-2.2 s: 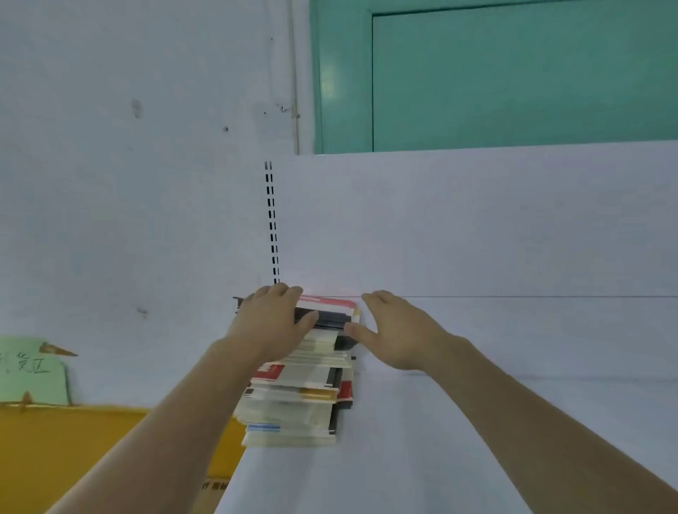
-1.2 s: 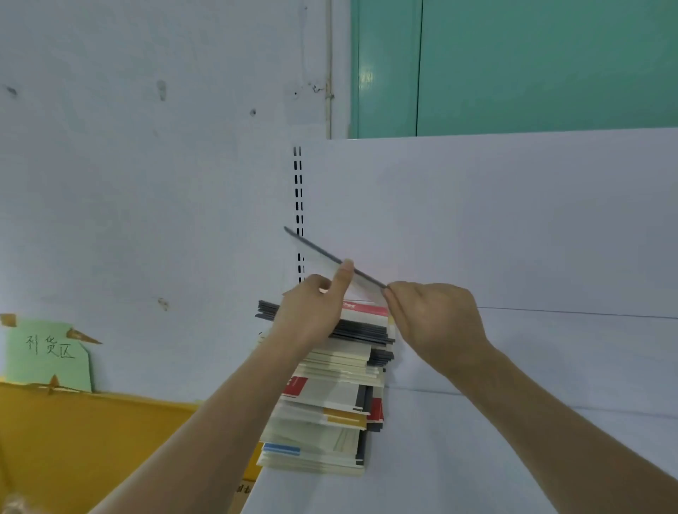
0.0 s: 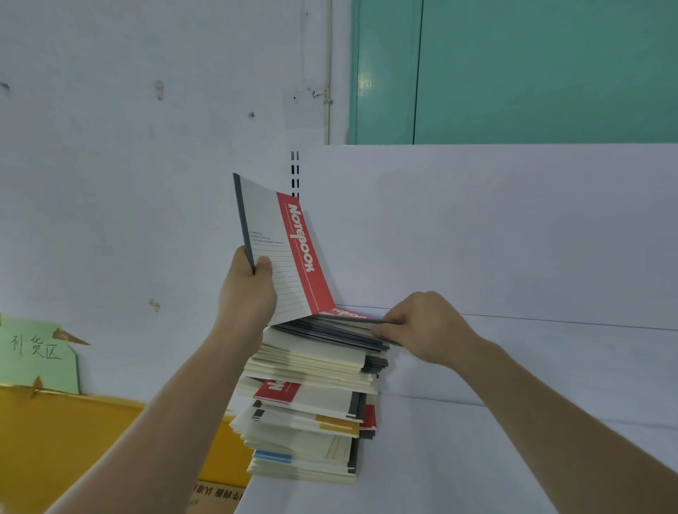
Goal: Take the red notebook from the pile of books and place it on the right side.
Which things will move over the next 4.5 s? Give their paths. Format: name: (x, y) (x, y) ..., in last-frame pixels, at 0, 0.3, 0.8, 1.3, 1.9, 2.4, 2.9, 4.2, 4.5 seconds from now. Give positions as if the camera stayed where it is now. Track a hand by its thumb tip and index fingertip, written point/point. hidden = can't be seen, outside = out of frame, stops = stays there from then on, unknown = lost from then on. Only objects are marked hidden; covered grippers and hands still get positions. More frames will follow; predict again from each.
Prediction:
red and white notebooks: (284, 254) (273, 243) (361, 249) (442, 279) outside outside outside outside outside
left hand: (259, 253)/(269, 245) (256, 251)/(267, 247) (342, 257)/(352, 257) (408, 273)/(416, 274) outside outside outside outside outside
right hand: (375, 323)/(394, 338) (429, 258)/(435, 278) (347, 325)/(354, 305) (468, 305)/(483, 276) outside outside outside outside outside

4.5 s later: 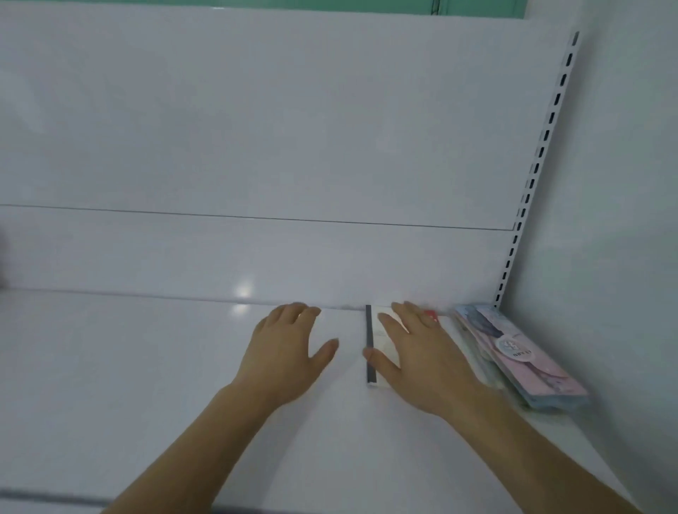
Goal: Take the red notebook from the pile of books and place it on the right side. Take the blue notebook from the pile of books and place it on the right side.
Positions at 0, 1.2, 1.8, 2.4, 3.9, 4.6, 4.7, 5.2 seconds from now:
blue and white notebooks: outside outside outside outside outside outside outside (198, 336)
left hand: (336, 336)/(317, 303) outside outside outside outside outside outside/(11, 232) (189, 405)/(209, 300)
right hand: (368, 344)/(380, 309) outside outside outside outside outside outside/(43, 282) (198, 407)/(268, 328)

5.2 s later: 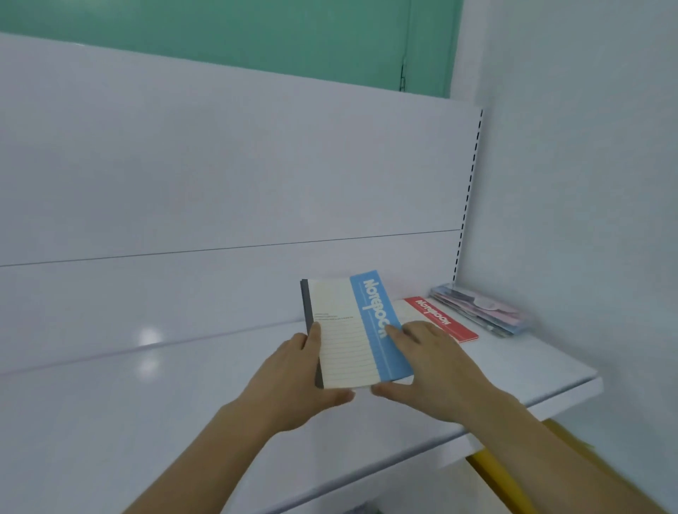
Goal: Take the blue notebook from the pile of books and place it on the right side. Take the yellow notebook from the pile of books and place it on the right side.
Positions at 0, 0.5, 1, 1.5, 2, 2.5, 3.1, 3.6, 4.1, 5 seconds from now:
blue and white notebooks: (354, 331) (363, 334) stops
left hand: (355, 387)/(323, 310) (372, 364)/(337, 336) (373, 365)/(341, 354) (366, 364)/(339, 359) (353, 344)/(325, 326) (168, 407)/(118, 374) outside outside outside outside
right hand: (370, 383)/(384, 316) (381, 358)/(386, 326) (395, 355)/(387, 333) (394, 353)/(387, 333) (382, 347)/(371, 318) (221, 404)/(225, 344) outside outside outside outside

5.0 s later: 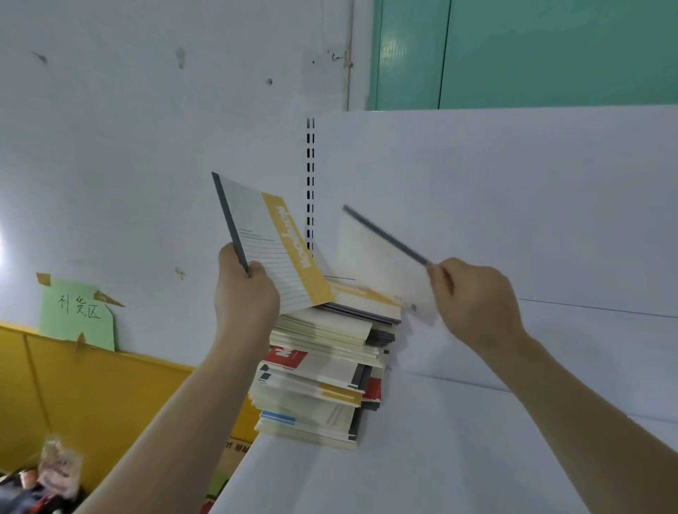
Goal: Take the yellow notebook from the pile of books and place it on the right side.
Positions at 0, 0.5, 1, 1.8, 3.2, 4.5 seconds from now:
yellow and white notebooks: (271, 244) (342, 256) (285, 260) (362, 264) (560, 429) outside
left hand: (248, 260)/(252, 242) (330, 261)/(334, 258) (240, 262)/(250, 257) (328, 263)/(337, 262) (536, 443)/(518, 433) outside
right hand: (437, 261)/(447, 287) (347, 312)/(350, 296) (375, 310)/(386, 328) (357, 314)/(358, 304) (610, 486)/(613, 466) outside

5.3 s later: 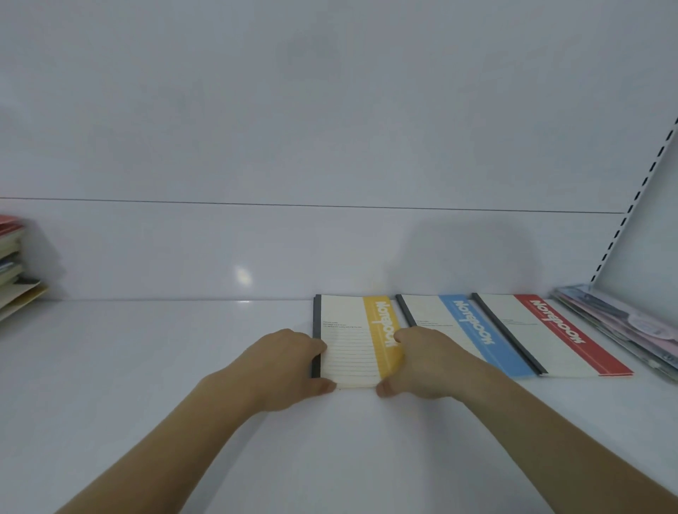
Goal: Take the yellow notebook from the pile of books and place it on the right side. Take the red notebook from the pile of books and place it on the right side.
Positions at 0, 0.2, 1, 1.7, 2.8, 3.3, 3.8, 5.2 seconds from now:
red and white notebooks: (11, 223) (11, 223) (11, 223) (11, 223) (12, 223) outside outside (270, 290)
left hand: (335, 379)/(315, 362) (331, 380)/(318, 365) (327, 376)/(322, 353) (151, 341)/(137, 309) outside outside outside outside/(26, 289)
right hand: (373, 390)/(390, 360) (373, 390)/(392, 357) (394, 380)/(400, 361) (187, 354)/(212, 303) outside outside outside (77, 288)/(94, 285)

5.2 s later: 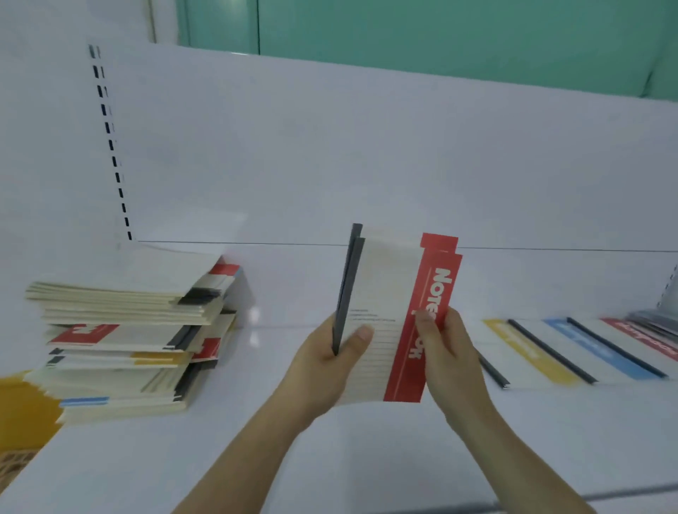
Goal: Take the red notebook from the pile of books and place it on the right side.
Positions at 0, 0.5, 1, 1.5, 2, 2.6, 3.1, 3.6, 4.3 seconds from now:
red and white notebooks: (394, 318) (413, 350) (455, 341) outside outside outside outside outside outside
left hand: (366, 321)/(374, 309) (389, 369)/(377, 351) (420, 354)/(414, 341) (656, 378)/(605, 325) outside outside/(648, 367) (676, 375)/(637, 363) outside/(633, 350) (653, 364)/(598, 358)
right hand: (424, 307)/(417, 306) (435, 367)/(431, 367) (493, 374)/(483, 355) outside outside outside outside outside outside/(636, 327)

